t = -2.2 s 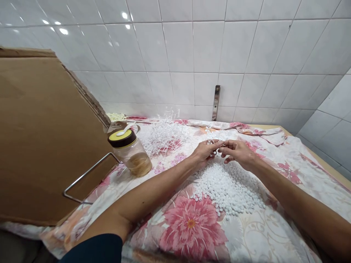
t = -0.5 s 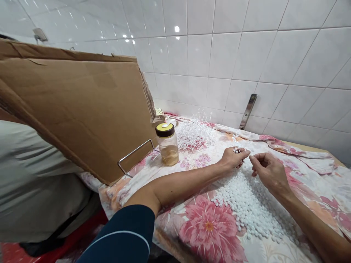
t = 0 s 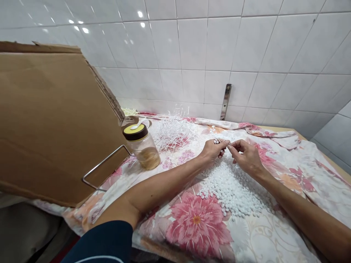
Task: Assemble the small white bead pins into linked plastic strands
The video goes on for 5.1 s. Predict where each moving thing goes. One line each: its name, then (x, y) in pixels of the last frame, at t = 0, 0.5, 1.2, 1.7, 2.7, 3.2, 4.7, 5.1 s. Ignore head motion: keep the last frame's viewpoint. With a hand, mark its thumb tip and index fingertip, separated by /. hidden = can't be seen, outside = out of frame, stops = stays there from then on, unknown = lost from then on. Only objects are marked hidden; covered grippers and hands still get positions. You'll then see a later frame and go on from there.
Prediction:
white plastic strand with bead pins: (219, 145) (220, 145) (217, 140) (221, 145) (226, 142) (226, 142) (236, 148) (241, 147)
left hand: (233, 140)/(226, 147) (234, 141)/(228, 147) (233, 139)/(224, 144) (226, 133)/(231, 142) (237, 144)/(231, 143) (227, 132)/(229, 141) (234, 144)/(231, 146) (232, 144)/(229, 147)
right hand: (228, 145)/(232, 150) (229, 146)/(231, 150) (225, 159)/(225, 160) (238, 143)/(238, 141) (233, 143)/(237, 145) (234, 144)/(240, 145) (232, 145)/(237, 147) (233, 143)/(238, 144)

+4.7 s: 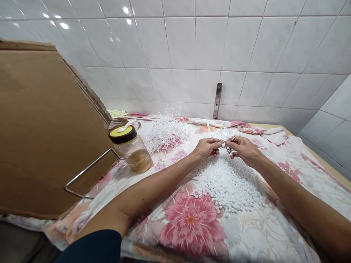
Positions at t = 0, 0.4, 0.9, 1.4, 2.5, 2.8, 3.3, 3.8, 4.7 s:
white plastic strand with bead pins: (228, 146) (232, 146) (232, 146) (233, 148) (220, 146) (217, 145) (216, 145) (217, 144) (218, 147)
left hand: (226, 143)/(223, 144) (224, 143)/(221, 146) (226, 143)/(223, 148) (228, 146)/(225, 149) (226, 143)/(223, 145) (222, 139)/(219, 144) (224, 143)/(221, 147) (224, 144)/(221, 149) (221, 149)/(220, 150)
right hand: (223, 144)/(228, 145) (224, 141)/(230, 143) (225, 143)/(229, 144) (224, 144)/(229, 145) (220, 149)/(224, 149) (220, 148)/(225, 150) (220, 146)/(225, 146) (221, 148)/(225, 145) (223, 151)/(226, 147)

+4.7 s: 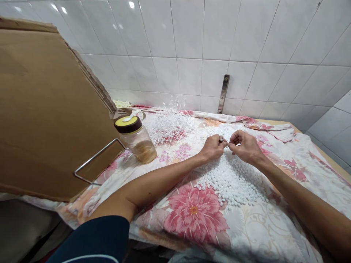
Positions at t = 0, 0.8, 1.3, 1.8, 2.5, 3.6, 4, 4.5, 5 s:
white plastic strand with bead pins: (223, 141) (220, 138) (224, 142) (227, 143) (220, 138) (221, 140) (221, 140) (216, 137) (226, 139)
left hand: (226, 143)/(225, 145) (229, 140)/(225, 145) (232, 145)/(226, 152) (229, 145)/(228, 146) (232, 137)/(226, 142) (231, 138)/(224, 143) (230, 139)/(222, 145) (226, 133)/(221, 137) (231, 132)/(227, 139)
right hand: (228, 146)/(232, 142) (230, 140)/(230, 140) (229, 143)/(233, 146) (227, 147)/(234, 151) (227, 143)/(230, 145) (227, 144)/(231, 144) (229, 144)/(231, 145) (229, 151)/(226, 149) (226, 138)/(226, 142)

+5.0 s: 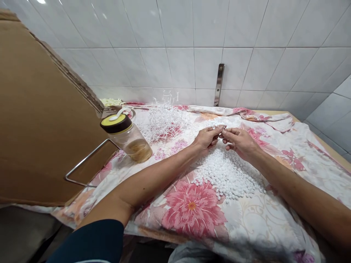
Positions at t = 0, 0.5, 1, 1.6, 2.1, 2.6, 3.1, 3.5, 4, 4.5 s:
white plastic strand with bead pins: (222, 133) (219, 133) (214, 129) (223, 134) (228, 132) (228, 135) (227, 136) (230, 130) (224, 133) (224, 134)
left hand: (227, 126)/(223, 132) (226, 128)/(218, 136) (225, 128)/(216, 135) (236, 137)/(225, 146) (232, 131)/(228, 137) (235, 139)/(231, 137) (229, 132)/(228, 139) (224, 131)/(225, 130) (224, 133)/(222, 134) (223, 134)/(224, 136)
right hand: (221, 132)/(222, 135) (222, 135)/(224, 136) (214, 153)/(213, 154) (224, 129)/(226, 135) (228, 126)/(229, 131) (226, 131)/(230, 127) (227, 133)/(228, 132) (231, 130)/(232, 125) (223, 133)/(227, 130) (222, 134)/(228, 134)

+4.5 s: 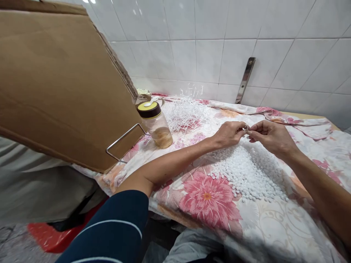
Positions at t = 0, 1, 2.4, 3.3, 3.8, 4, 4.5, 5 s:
white plastic strand with bead pins: (247, 131) (248, 130) (242, 128) (241, 130) (234, 124) (237, 125) stops
left hand: (245, 131)/(246, 134) (247, 130)/(247, 131) (246, 128)/(239, 134) (246, 131)/(242, 134) (246, 123)/(237, 129) (249, 125)/(243, 128) (253, 129)/(246, 132) (250, 128)/(246, 131)

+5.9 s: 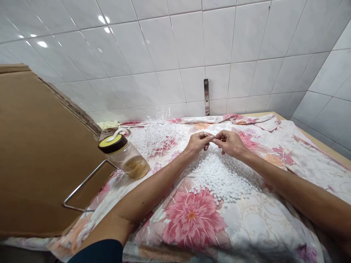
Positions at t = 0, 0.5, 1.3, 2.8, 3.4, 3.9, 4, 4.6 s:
white plastic strand with bead pins: (210, 138) (210, 139) (204, 137) (217, 139) (216, 136) (213, 134) stops
left hand: (217, 136)/(213, 138) (212, 137)/(211, 139) (211, 126)/(208, 134) (208, 135)/(211, 128) (207, 134)/(214, 136) (208, 136)/(216, 134) (206, 137)/(216, 135) (213, 138)/(212, 137)
right hand: (212, 140)/(216, 142) (215, 146)/(216, 148) (209, 147)/(211, 148) (214, 136)/(218, 138) (216, 135)/(221, 138) (215, 136)/(222, 140) (215, 136)/(222, 140) (216, 137)/(218, 136)

